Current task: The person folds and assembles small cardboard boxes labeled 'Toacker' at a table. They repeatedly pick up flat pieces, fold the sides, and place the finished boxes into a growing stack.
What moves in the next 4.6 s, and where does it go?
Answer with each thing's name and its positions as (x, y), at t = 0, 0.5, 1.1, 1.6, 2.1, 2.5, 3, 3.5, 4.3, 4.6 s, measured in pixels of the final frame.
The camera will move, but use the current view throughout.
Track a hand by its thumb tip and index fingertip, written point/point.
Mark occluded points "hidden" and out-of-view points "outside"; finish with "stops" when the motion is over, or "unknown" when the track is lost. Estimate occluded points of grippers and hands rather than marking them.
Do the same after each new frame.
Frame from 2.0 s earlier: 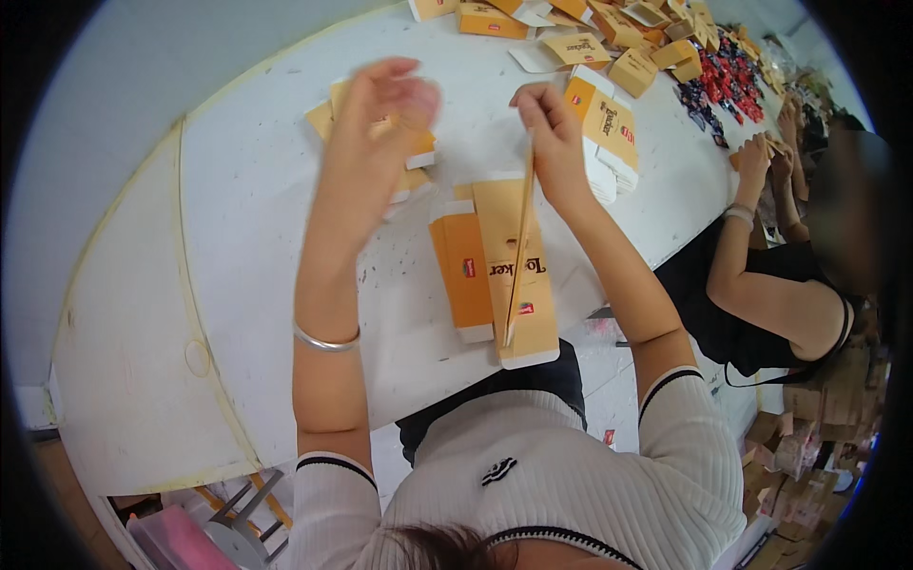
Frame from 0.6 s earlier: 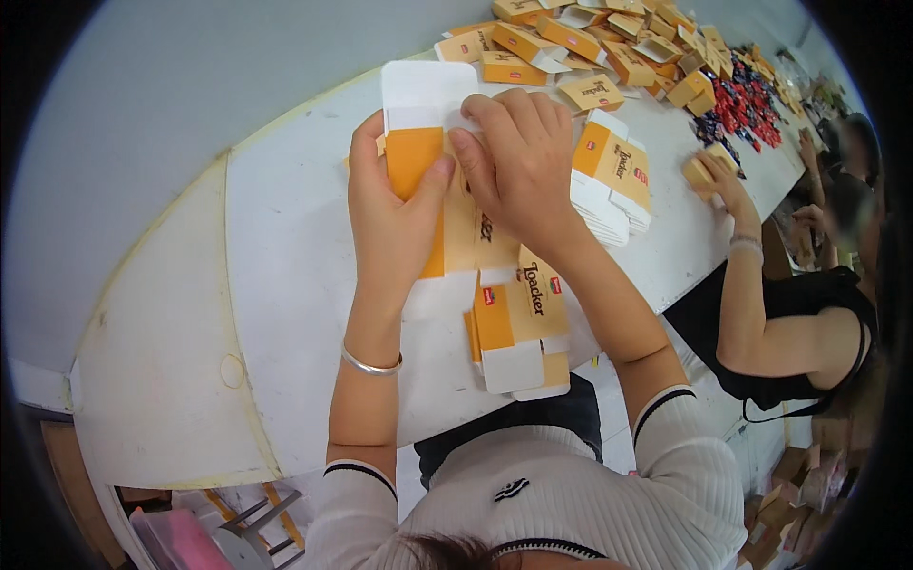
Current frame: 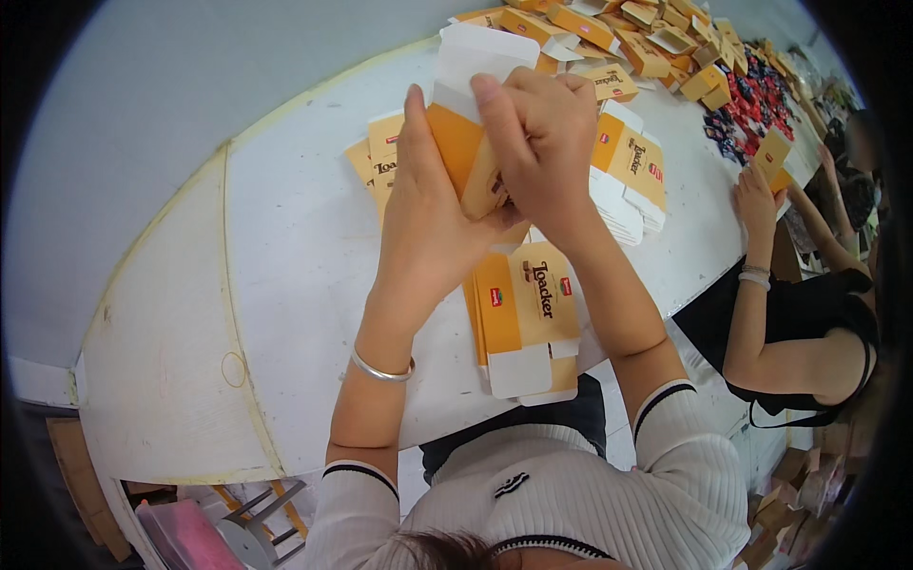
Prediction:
yellow Loacker carton: (478, 150) (457, 154) (450, 178) (444, 196) (457, 211) (447, 217) (443, 211) (546, 116) hidden hidden
yellow Loacker carton: (526, 302) (526, 302) (526, 302) (526, 302) (526, 302) (526, 302) (526, 302) (526, 302) (528, 291) (517, 220)
left hand: (524, 203)/(419, 98) (396, 132)/(432, 99) (408, 167)/(403, 112) (453, 174)/(419, 122) (484, 185)/(427, 101) (465, 172)/(406, 93) (431, 150)/(401, 122) (287, 120)/(307, 93) (481, 184)/(463, 141) (526, 213)/(499, 134)
right hand: (468, 92)/(502, 132) (470, 85)/(456, 48) (476, 129)/(434, 122) (471, 124)/(432, 126) (461, 140)/(430, 124) (463, 145)/(418, 129) (459, 114)/(442, 112) (579, 68)/(554, 79) (506, 206)/(535, 197) (543, 100)/(566, 107)

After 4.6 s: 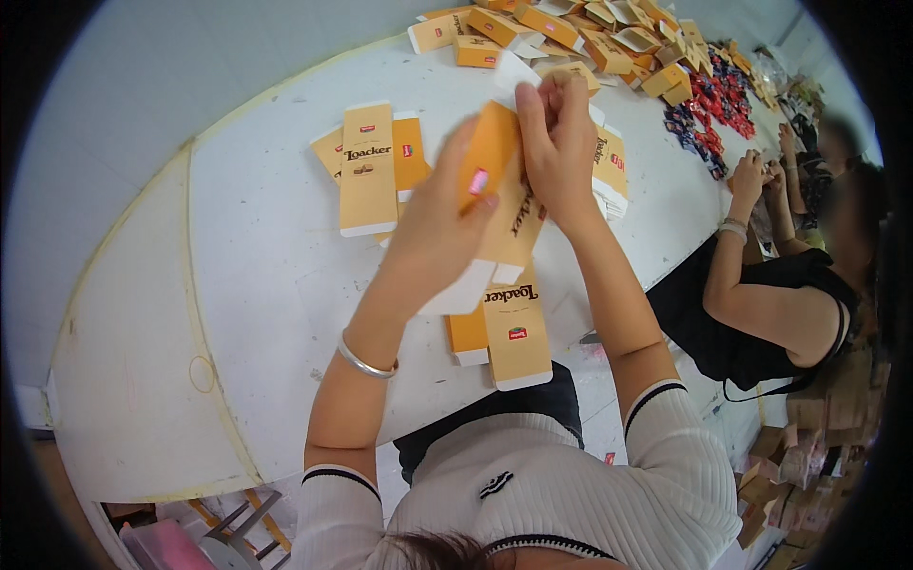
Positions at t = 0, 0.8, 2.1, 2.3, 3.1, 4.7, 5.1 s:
yellow Loacker carton: (499, 192) (483, 107) (425, 94) (384, 120) (396, 92) (386, 169) (503, 114)
left hand: (497, 197)/(471, 123) (504, 198)/(433, 112) (339, 102)/(329, 65) (283, 114)/(332, 78) (449, 182)/(437, 139) (384, 123)/(354, 105) (279, 108)/(288, 96)
right hand: (514, 90)/(536, 97) (414, 77)/(463, 129) (427, 84)/(421, 11) (406, 117)/(386, 28) (466, 100)/(453, 98) (417, 87)/(397, 89) (528, 83)/(514, 78)

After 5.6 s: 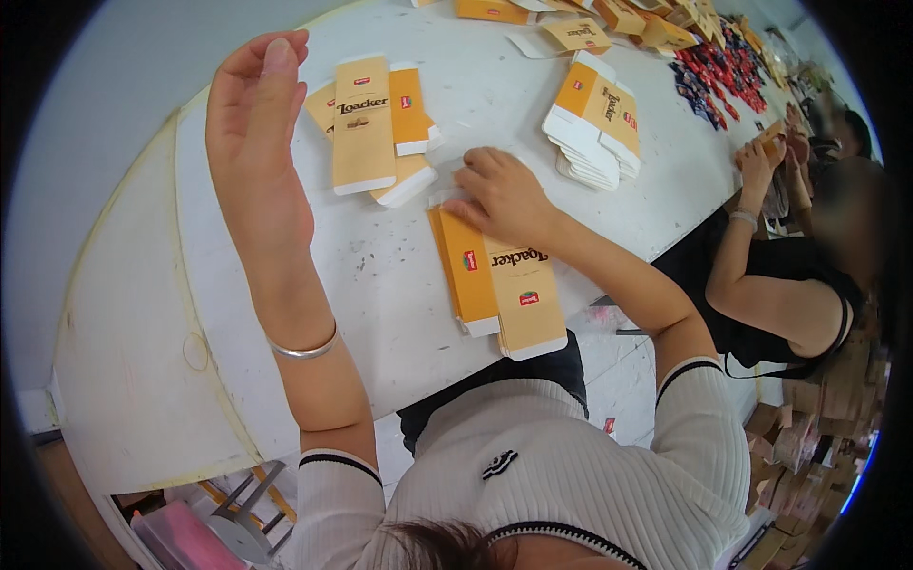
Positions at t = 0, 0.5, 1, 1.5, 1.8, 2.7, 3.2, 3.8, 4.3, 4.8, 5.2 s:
yellow Loacker carton: (502, 264) (511, 193) (409, 12) (471, 19) outside outside hidden hidden outside outside outside
left hand: (275, 47)/(286, 35) (414, 71)/(392, 49) (396, 78)/(368, 50) (396, 80)/(378, 42) (478, 129)/(397, 34) (323, 66)/(335, 36) (420, 106)/(411, 70) (458, 121)/(407, 36) (454, 109)/(386, 23) (466, 117)/(405, 20) (475, 134)/(425, 31)
right hand: (457, 198)/(468, 178) (539, 54)/(541, 98) outside (431, 22)/(475, 39) (443, 18)/(482, 67) (433, 38)/(380, 13) (477, 41)/(462, 50) (432, 57)/(408, 51) (459, 48)/(403, 46) (466, 35)/(423, 24) (472, 59)/(438, 44)

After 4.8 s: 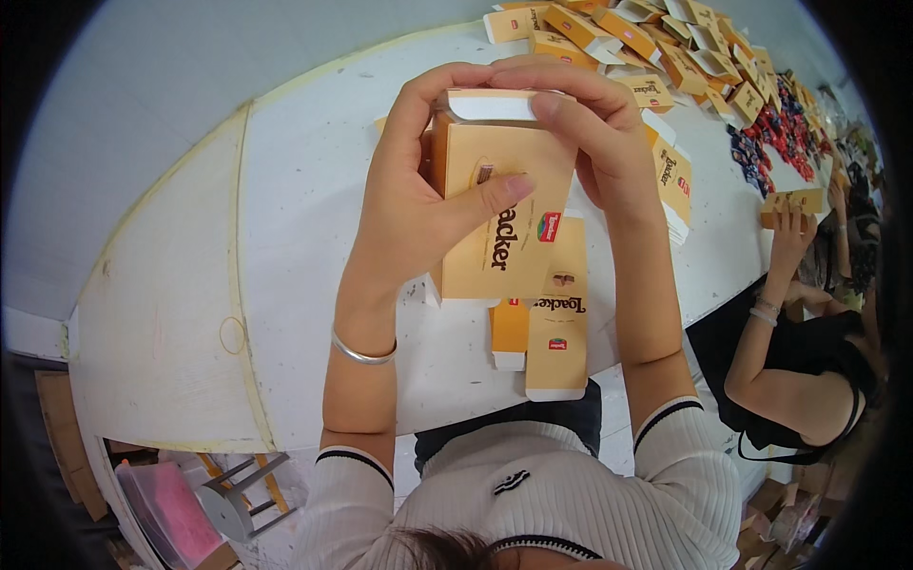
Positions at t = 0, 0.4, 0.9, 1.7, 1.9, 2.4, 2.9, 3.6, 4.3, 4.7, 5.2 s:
yellow Loacker carton: (502, 207) (504, 216) (476, 191) (493, 206) (514, 306) (529, 397) hidden hidden hidden hidden hidden
yellow Loacker carton: (544, 308) (544, 308) (544, 308) (544, 308) (544, 308) (544, 308) (544, 308) (560, 305) (634, 295) (569, 162) (541, 122)
left hand: (531, 179)/(486, 77) (537, 195)/(503, 90) (491, 134)/(438, 70) (458, 119)/(445, 102) (512, 252)/(486, 205) (504, 363)/(485, 333) (519, 357)/(507, 307) (543, 354)/(519, 288) (532, 297)/(493, 231) (502, 139)/(478, 108) (468, 123)/(444, 90)
right hand: (540, 99)/(502, 82) (542, 122)/(514, 104) (531, 95)/(497, 77) (507, 105)/(484, 99) (534, 198)/(512, 200) (530, 361)/(525, 293) (585, 209)/(581, 186) (542, 205)/(558, 190) (635, 170)/(619, 182) (677, 54)/(653, 38) (501, 89)/(534, 82)

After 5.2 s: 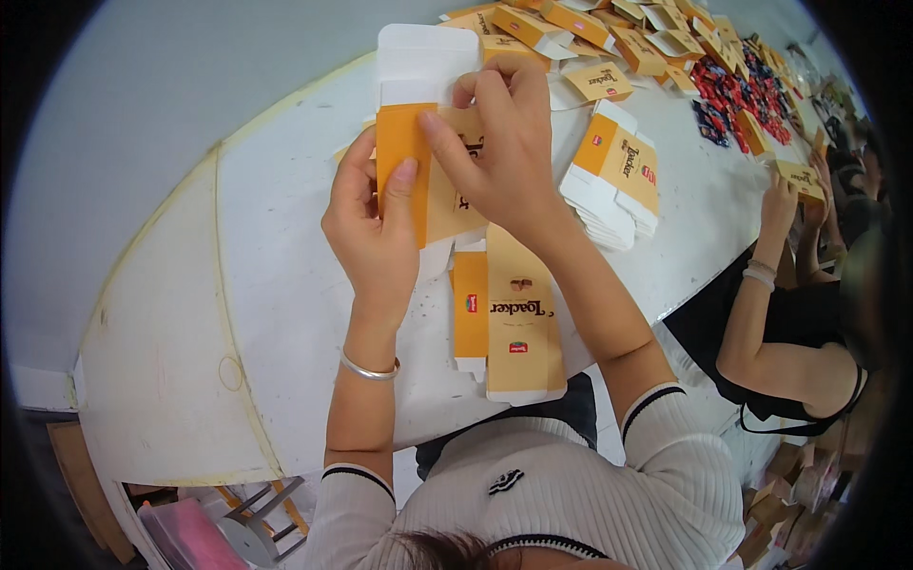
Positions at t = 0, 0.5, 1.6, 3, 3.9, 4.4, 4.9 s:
yellow Loacker carton: (442, 171) (470, 172) (385, 213) (360, 255) hidden hidden hidden
yellow Loacker carton: (508, 308) (508, 308) (508, 308) (508, 308) (506, 307) (493, 291) (423, 173)
left hand: (404, 159)/(379, 128) (510, 225)/(453, 140) (405, 208)/(399, 164) (407, 194)/(368, 155) (306, 164)/(313, 134) (426, 176)/(416, 141) (400, 168)/(384, 139)
right hand: (431, 120)/(462, 107) (426, 138)/(473, 166) (466, 149)/(441, 162) (435, 156)/(412, 141) (482, 230)/(491, 204) (539, 136)/(546, 166) (565, 49)/(545, 46)

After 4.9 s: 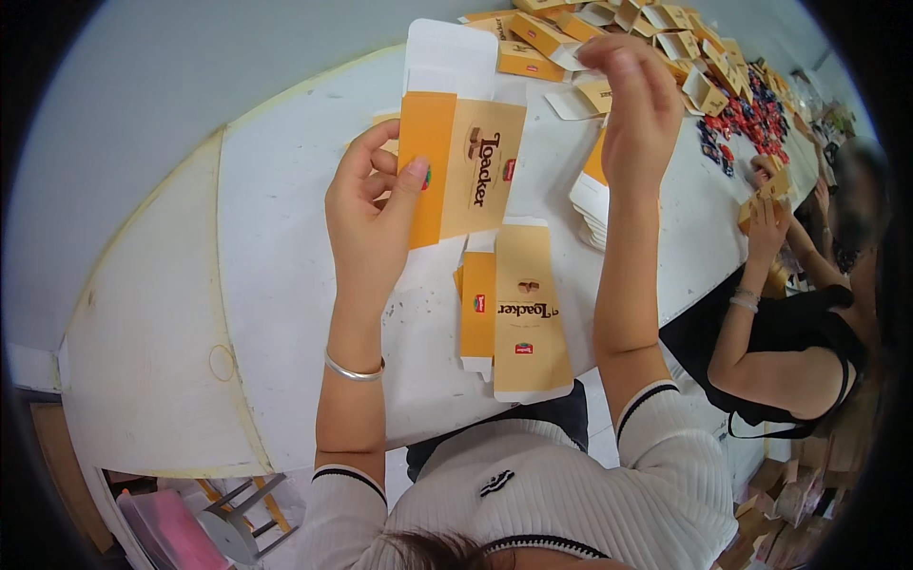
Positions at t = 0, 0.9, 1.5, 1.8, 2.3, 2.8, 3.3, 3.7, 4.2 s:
yellow Loacker carton: (459, 165) (478, 148) (412, 187) (426, 191) (423, 206) (433, 229) (420, 243) (419, 233) (425, 234)
left hand: (424, 161)/(409, 132) (509, 217)/(465, 153) (338, 151)/(363, 117) (385, 181)/(386, 138) (434, 190)/(401, 149) (452, 212)/(410, 133) (422, 176)/(380, 128) (412, 170)/(377, 134) (402, 163)/(375, 143)
right hand: (596, 62)/(576, 57) (428, 150)/(474, 128) (430, 151)/(402, 95) (452, 143)/(408, 119) (468, 144)/(440, 141) (438, 165)/(414, 141) (434, 156)/(405, 127) (435, 141)/(423, 130) (431, 142)/(417, 130)

